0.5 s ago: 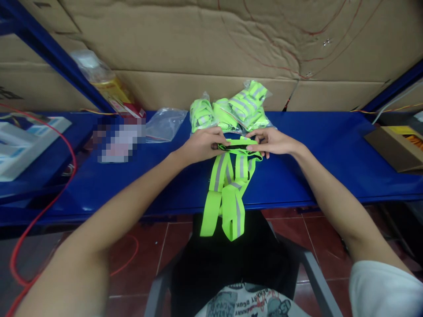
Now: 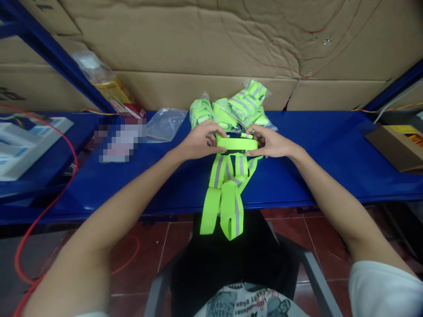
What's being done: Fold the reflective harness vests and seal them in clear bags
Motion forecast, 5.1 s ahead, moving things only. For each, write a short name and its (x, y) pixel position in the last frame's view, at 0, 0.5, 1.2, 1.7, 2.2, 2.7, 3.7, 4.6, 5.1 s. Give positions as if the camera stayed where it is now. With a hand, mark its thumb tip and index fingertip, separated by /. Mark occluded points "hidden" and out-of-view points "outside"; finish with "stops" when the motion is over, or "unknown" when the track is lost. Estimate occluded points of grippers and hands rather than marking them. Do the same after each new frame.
neon green reflective harness vest: (233, 169) (230, 166) (230, 169) (229, 166) (231, 161) (229, 160) (226, 159) stops
left hand: (226, 151)/(225, 139) (223, 148)/(220, 139) (226, 150)/(221, 149) (225, 152)/(227, 139) (229, 151)/(225, 141) (231, 148)/(227, 134) stops
right hand: (245, 157)/(245, 139) (250, 146)/(249, 132) (240, 154)/(246, 145) (239, 149)/(242, 141) (242, 150)/(243, 135) (240, 149)/(233, 135) (250, 158)/(236, 138) (240, 217)/(217, 213) (292, 177)/(274, 150)

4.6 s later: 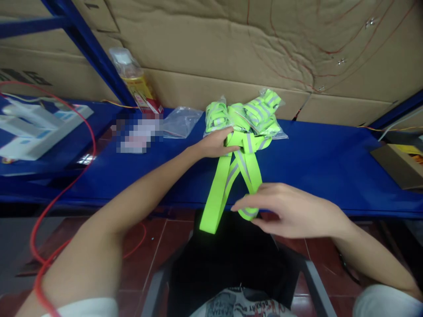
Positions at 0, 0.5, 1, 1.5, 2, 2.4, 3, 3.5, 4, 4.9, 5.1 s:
right hand: (254, 215)/(233, 209) (307, 181)/(298, 153) (288, 217)/(284, 186) (305, 226)/(298, 236) (266, 236)/(257, 235) (291, 224)/(279, 230) (292, 215)/(285, 211) (288, 220)/(288, 231) (246, 256)/(252, 234) (251, 148)/(249, 136) (252, 145)/(250, 134)

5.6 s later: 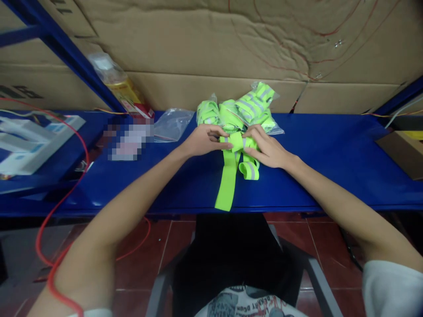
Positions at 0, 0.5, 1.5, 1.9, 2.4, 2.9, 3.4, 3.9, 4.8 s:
left hand: (234, 149)/(227, 140) (231, 158)/(231, 131) (227, 155)/(228, 150) (225, 155)/(230, 152) (239, 155)/(236, 140) (230, 152)/(231, 138) (237, 162)/(231, 150) (233, 168)/(230, 152) (236, 164)/(230, 144)
right hand: (244, 148)/(242, 140) (247, 155)/(245, 140) (263, 159)/(247, 143) (251, 156)/(245, 141) (253, 160)/(249, 140) (248, 161)/(249, 138) (246, 158)/(243, 145) (246, 170)/(241, 141) (241, 163)/(235, 147)

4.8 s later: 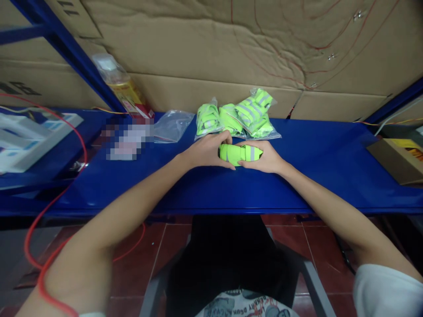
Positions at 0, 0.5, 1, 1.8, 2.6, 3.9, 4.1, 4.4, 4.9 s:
neon green reflective harness vest: (240, 154) (236, 155) (235, 154) (243, 141) (254, 129) (240, 130) (237, 134) (236, 137) (232, 135)
clear zip bag: (172, 126) (174, 125) (165, 72) (219, 101) (228, 90) (227, 108) (223, 109) (228, 115) (232, 120)
left hand: (234, 166)/(229, 146) (158, 143)/(166, 134) (197, 109)/(198, 101) (223, 137)/(234, 120) (233, 140)/(242, 128) (254, 164)/(245, 125) (247, 155)/(239, 128) stops
right hand: (239, 164)/(234, 149) (236, 163)/(231, 148) (235, 163)/(231, 148) (238, 150)/(243, 139) (249, 132)/(250, 118) unknown

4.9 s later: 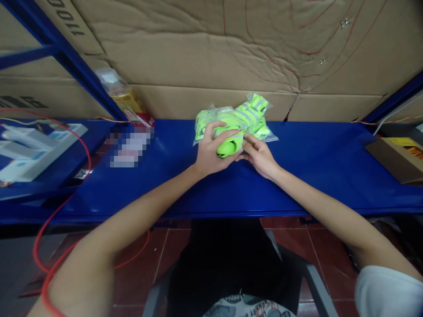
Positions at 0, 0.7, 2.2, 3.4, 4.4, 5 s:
clear zip bag: (227, 126) (227, 128) (229, 131) (232, 132) (233, 134) (234, 135)
left hand: (244, 156)/(237, 132) (241, 154)/(241, 140) (238, 150)/(233, 127) (232, 142)/(231, 140) (234, 143)/(234, 131) (231, 141)/(235, 137)
right hand: (238, 143)/(236, 135) (241, 139)/(247, 136) (242, 145)/(245, 151) (237, 148)/(243, 137) (240, 147)/(241, 130) (241, 145)/(241, 135)

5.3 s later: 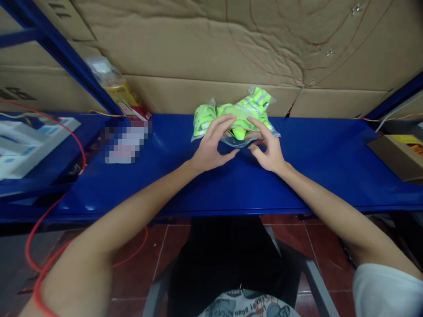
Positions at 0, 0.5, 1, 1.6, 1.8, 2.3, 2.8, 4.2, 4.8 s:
neon green reflective harness vest: (239, 127) (247, 122) (237, 151) (237, 158) (238, 161) (235, 155) stops
clear zip bag: (239, 128) (248, 121) (237, 151) (236, 158) (237, 161) (234, 155) stops
left hand: (242, 151)/(238, 121) (235, 149)/(222, 110) (235, 128)/(231, 133) (233, 133)/(228, 139) (234, 131)/(228, 144) (230, 126)/(226, 132) (227, 122)/(225, 132) (227, 124)/(224, 129) (230, 127)/(226, 130)
right hand: (243, 145)/(246, 119) (250, 138)/(249, 129) (250, 128)/(254, 143) (250, 128)/(256, 148) (252, 129)/(262, 150) (255, 125)/(252, 133) (254, 125)/(254, 132) (250, 127)/(253, 131) (251, 128)/(253, 131)

